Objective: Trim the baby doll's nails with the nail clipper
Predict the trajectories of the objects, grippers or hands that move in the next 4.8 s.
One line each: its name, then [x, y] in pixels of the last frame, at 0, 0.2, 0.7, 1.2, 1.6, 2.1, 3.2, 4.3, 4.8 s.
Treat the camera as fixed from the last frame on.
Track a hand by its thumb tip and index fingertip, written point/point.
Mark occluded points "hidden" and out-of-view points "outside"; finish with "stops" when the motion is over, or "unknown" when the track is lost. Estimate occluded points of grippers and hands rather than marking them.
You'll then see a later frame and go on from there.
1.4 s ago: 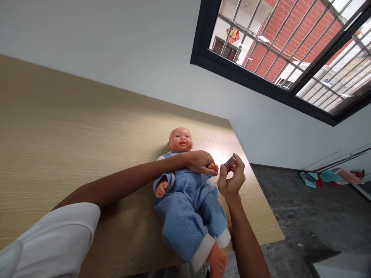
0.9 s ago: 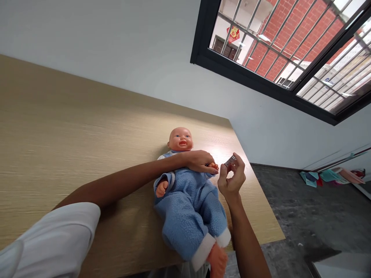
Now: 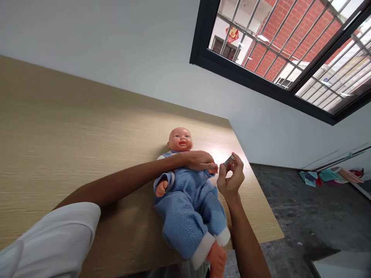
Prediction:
left hand: [220, 171]/[213, 175] [219, 168]/[213, 175] [217, 168]/[212, 174] [218, 169]/[211, 175] [217, 173]/[208, 173] [218, 170]/[209, 167] stops

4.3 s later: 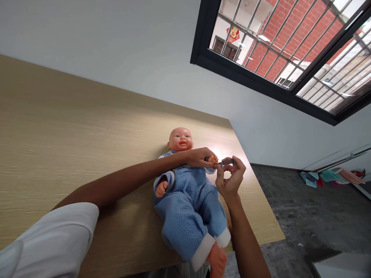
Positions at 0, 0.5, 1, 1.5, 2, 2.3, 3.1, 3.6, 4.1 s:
metal nail clipper: [225, 162] [227, 162] [226, 163] [223, 164] [217, 165] [217, 164] [220, 162] stops
right hand: [218, 167]/[232, 157] [219, 166]/[232, 157] [223, 165]/[232, 158] [217, 167]/[229, 159] [214, 169]/[220, 160] [215, 169]/[219, 160] [219, 167]/[226, 158] [218, 167]/[227, 159] [218, 165]/[223, 156]

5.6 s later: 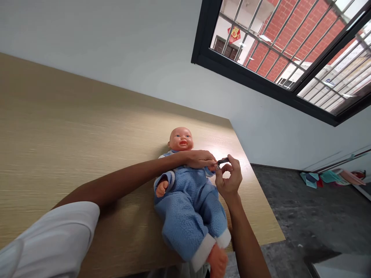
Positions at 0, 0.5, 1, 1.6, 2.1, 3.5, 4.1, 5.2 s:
metal nail clipper: [221, 161] [219, 158] [219, 157] [218, 158] [218, 159] [217, 161] [215, 164] [214, 165]
right hand: [219, 167]/[228, 156] [217, 165]/[226, 151] [218, 166]/[226, 150] [218, 166]/[225, 150] [219, 166]/[224, 151] [216, 167]/[220, 152] [215, 168]/[215, 155] [215, 169]/[215, 159]

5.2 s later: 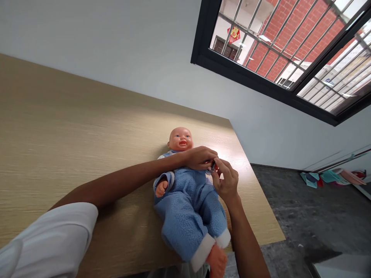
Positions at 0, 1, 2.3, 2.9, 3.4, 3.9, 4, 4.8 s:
metal nail clipper: [213, 165] [213, 164] [192, 179] [199, 173] [197, 177] [198, 177] [199, 176] [208, 158]
left hand: [213, 165]/[210, 168] [212, 173]/[209, 171] [209, 169]/[212, 172] [214, 162]/[214, 158] [211, 164]/[218, 160] [206, 166]/[217, 165] [199, 166]/[211, 162] [188, 174]/[193, 169]
right hand: [214, 169]/[214, 159] [214, 168]/[216, 157] [194, 189]/[196, 172] [199, 182]/[202, 167] [195, 187]/[198, 170] [195, 188]/[197, 170] [195, 187]/[198, 170] [205, 162]/[215, 149]

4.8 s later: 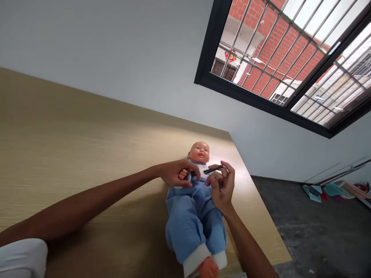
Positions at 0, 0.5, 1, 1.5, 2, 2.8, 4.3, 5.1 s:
metal nail clipper: [212, 171] [194, 175] [196, 175] [195, 174] [194, 176] [196, 182] [193, 186] [194, 185]
baby doll in blue overalls: [197, 203] [198, 202] [197, 201] [197, 201] [196, 203] [197, 210] stops
left hand: [193, 187]/[198, 182] [198, 181]/[196, 179] [198, 181]/[197, 180] [197, 182]/[199, 179] [196, 184]/[202, 177] [197, 187]/[199, 184] stops
right hand: [210, 175]/[218, 163] [189, 183]/[193, 177] [192, 181]/[192, 172] [193, 179]/[190, 171] [192, 182]/[192, 175] [193, 188]/[192, 176] [189, 196]/[192, 191] [194, 192]/[195, 182]

